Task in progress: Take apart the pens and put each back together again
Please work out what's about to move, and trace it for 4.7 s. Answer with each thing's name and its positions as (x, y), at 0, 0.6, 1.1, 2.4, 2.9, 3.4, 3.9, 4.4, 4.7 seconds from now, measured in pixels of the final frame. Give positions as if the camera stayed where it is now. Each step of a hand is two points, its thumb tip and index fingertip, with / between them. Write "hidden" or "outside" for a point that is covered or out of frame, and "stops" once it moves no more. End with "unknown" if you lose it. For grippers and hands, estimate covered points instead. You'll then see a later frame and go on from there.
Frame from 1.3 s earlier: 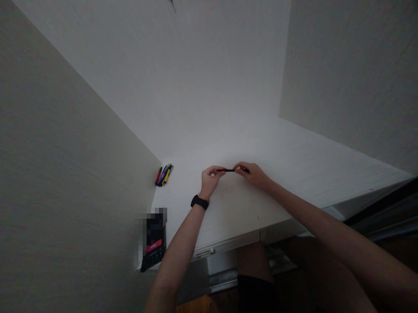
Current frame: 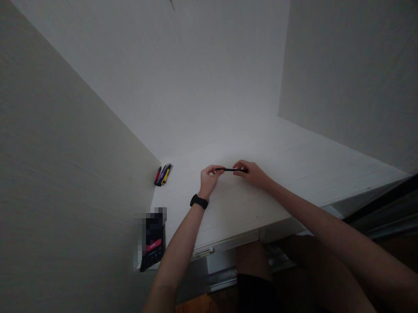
black pen: (231, 170) (231, 170) (286, 140) (294, 141) stops
yellow pen barrel: hidden hidden hidden (205, 160) (226, 167) stops
black pen grip tip: hidden hidden hidden (208, 148) (218, 159) (215, 165) stops
left hand: (224, 169)/(224, 168) (225, 169)/(226, 167) (211, 167)/(209, 172) (203, 165)/(207, 167) (213, 162)/(218, 157) (213, 162)/(217, 163) (213, 163)/(215, 165) stops
right hand: (234, 170)/(235, 173) (236, 171)/(236, 177) (289, 141)/(290, 141) (235, 171)/(233, 168) (224, 167)/(228, 174) (226, 171)/(227, 179) (226, 173)/(227, 178) (226, 168)/(225, 174) (226, 171)/(226, 170)

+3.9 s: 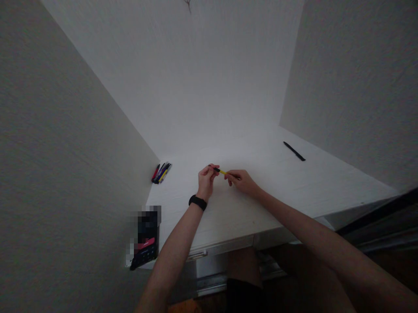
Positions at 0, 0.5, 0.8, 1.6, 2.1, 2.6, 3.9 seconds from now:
right hand: (225, 176)/(226, 182) (226, 172)/(224, 177) (225, 174)/(226, 174) (229, 169)/(227, 175) (229, 170)/(228, 173) stops

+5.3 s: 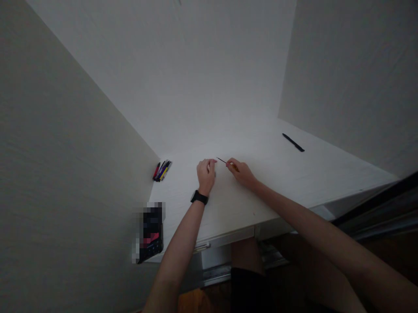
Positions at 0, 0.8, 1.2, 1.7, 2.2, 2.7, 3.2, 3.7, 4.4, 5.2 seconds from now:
yellow pen barrel: (233, 165) (229, 163) (226, 164) (217, 163) (214, 163) (214, 164) (218, 163) (231, 166) (233, 168) (233, 162)
thin ink refill: (222, 160) (223, 178) stops
black pen clip cap: hidden hidden hidden (226, 166) (225, 166) (240, 158) hidden hidden hidden hidden
left hand: (214, 160)/(217, 163) (221, 167)/(219, 172) (226, 164)/(226, 160) (219, 160)/(218, 161) (214, 157)/(210, 157) (214, 158)/(214, 156) (217, 159)/(214, 160) (215, 159)/(215, 158) (206, 159)/(212, 162) (201, 159)/(207, 161)
right hand: (227, 164)/(226, 167) (227, 163)/(223, 165) (226, 167)/(226, 165) (227, 169)/(222, 168) (225, 169)/(225, 168) (241, 161)/(242, 161) (235, 161)/(237, 161) (237, 161)/(234, 164) stops

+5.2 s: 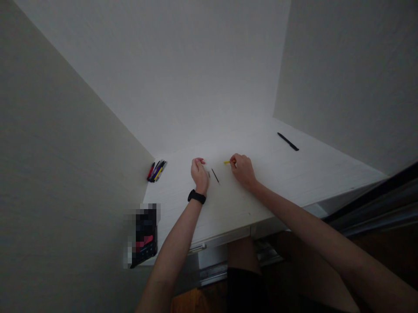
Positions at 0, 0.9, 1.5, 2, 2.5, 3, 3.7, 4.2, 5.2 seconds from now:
left hand: (196, 159)/(203, 161) (190, 159)/(195, 166) (193, 166)/(191, 173) (203, 162)/(202, 165) (209, 170)/(211, 173) (211, 169)/(212, 170) (209, 162)/(210, 163) (218, 163)/(219, 162) (215, 161)/(216, 162)
right hand: (232, 161)/(230, 162) (234, 157)/(233, 161) (251, 149)/(250, 155) (251, 148)/(251, 155) (245, 149)/(247, 158) (221, 177)/(218, 177) (224, 169)/(221, 170) (227, 163)/(222, 163) (231, 159)/(231, 159)

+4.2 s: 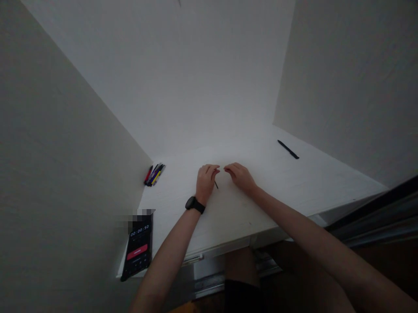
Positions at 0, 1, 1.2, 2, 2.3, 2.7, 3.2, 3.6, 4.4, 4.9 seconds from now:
right hand: (227, 169)/(222, 169) (232, 165)/(231, 165) (229, 163)/(229, 165) (223, 168)/(224, 169) (222, 169)/(223, 171) (223, 169)/(223, 170) (224, 170)/(223, 171) (225, 170)/(223, 171) (223, 170)/(223, 172) (233, 158)/(231, 165)

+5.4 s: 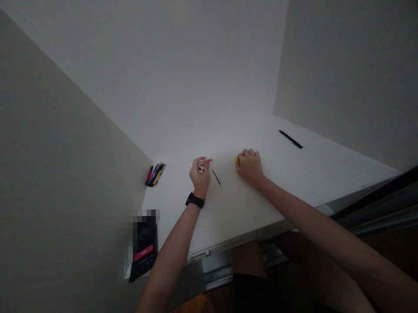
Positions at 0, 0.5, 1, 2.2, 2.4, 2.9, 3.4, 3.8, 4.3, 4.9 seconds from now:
yellow pen barrel: (237, 161) (229, 161) (224, 164) (224, 165) (224, 165) (223, 165) (221, 165) (208, 162) (209, 161) (211, 163)
left hand: (208, 159)/(206, 159) (204, 159)/(204, 160) (215, 162)/(214, 162) (216, 163)/(217, 163) (215, 163)/(214, 162) (217, 164)/(218, 163) (222, 166)/(221, 165) (206, 159)/(205, 158) (206, 159)/(205, 160) (213, 161)/(208, 161)
right hand: (235, 159)/(237, 160) (230, 160)/(228, 162) (224, 165)/(221, 166) (223, 165)/(222, 166) (223, 165)/(222, 166) (223, 166)/(222, 166) (222, 166)/(224, 166) (237, 158)/(238, 159) (229, 167)/(226, 169) (223, 170)/(221, 171)

